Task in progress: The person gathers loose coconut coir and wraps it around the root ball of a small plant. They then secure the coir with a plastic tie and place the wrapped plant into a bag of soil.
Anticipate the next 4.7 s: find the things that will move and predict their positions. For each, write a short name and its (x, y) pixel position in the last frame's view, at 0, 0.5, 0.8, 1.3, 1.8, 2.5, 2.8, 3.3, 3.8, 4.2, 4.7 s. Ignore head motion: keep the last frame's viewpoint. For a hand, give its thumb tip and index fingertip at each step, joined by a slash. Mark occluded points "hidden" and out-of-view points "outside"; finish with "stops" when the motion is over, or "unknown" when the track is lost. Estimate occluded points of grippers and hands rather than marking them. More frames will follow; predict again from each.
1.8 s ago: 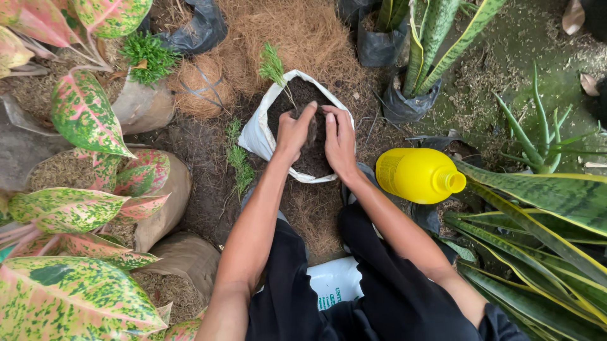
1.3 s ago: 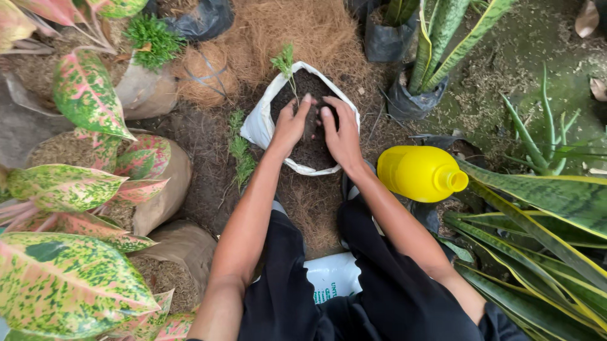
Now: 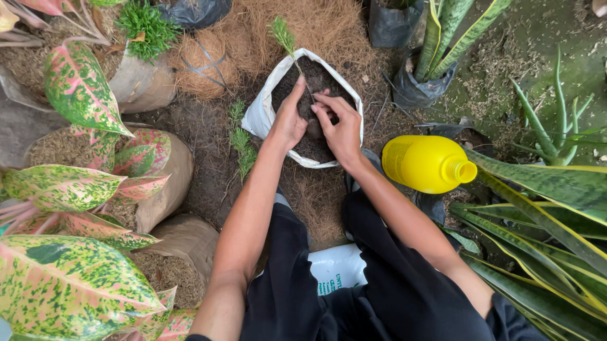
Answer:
small green seedling with soil root ball: (309, 91) (306, 80) (304, 79) (297, 79) (308, 81) (306, 90) (303, 93) (296, 84) (298, 80) (300, 86) (315, 90)
left hand: (299, 78)/(321, 85) (309, 71)/(314, 77) (312, 70)/(315, 78) (305, 67)/(306, 87) (310, 69)/(314, 93) (300, 73)/(314, 93) (309, 89)/(316, 87) (306, 87)/(306, 81) (302, 73)/(302, 77) (306, 76)/(309, 87) (291, 79)/(305, 77)
right hand: (315, 109)/(316, 95) (314, 110)/(325, 97) (314, 112)/(332, 93) (331, 98)/(335, 93) (316, 116)/(329, 82) (317, 119)/(324, 89) (321, 121)/(322, 102) (324, 97)/(325, 84) (313, 105)/(324, 71) (329, 101)/(330, 84) (311, 108)/(326, 81)

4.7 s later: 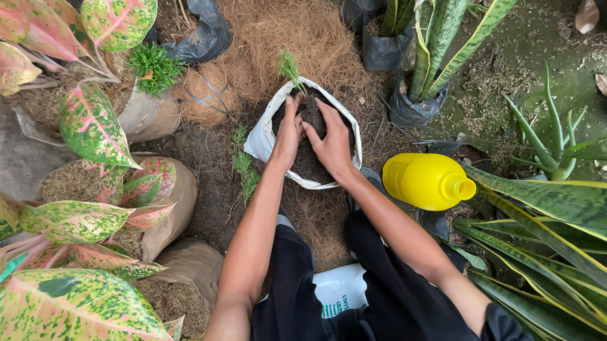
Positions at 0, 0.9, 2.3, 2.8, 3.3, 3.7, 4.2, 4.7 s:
small green seedling with soil root ball: (308, 108) (295, 108) (295, 107) (296, 111) (293, 115) (304, 105) (292, 111) (283, 106)
left hand: (285, 99)/(299, 96) (291, 90)/(298, 105) (286, 97)/(299, 95) (283, 99)/(304, 103) (291, 93)/(298, 114) (276, 93)/(304, 92) (281, 92)/(301, 94) (266, 90)/(288, 97)
right hand: (305, 125)/(318, 99) (309, 127)/(315, 106) (307, 152)/(304, 139) (303, 135)/(302, 117) (325, 118)/(322, 108) (307, 125)/(319, 102) (300, 126)/(314, 102) (301, 152)/(313, 117)

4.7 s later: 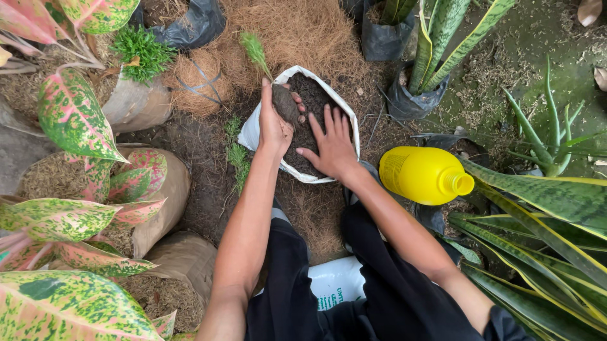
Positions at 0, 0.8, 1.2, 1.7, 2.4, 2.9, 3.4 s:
small green seedling with soil root ball: (283, 99) (289, 100) (297, 105) (300, 102) (314, 104) (297, 113) (288, 101)
left hand: (266, 82)/(289, 89) (275, 87)/(290, 81) (277, 88)/(301, 87) (295, 87)/(297, 104) (286, 93)/(299, 93) (284, 95)/(306, 99) (297, 90)/(302, 91)
right hand: (300, 147)/(313, 111) (301, 133)/(307, 126) (313, 103)/(306, 98) (327, 101)/(319, 100) (317, 107)/(315, 97) (294, 124)/(323, 96) (307, 85)/(312, 62)

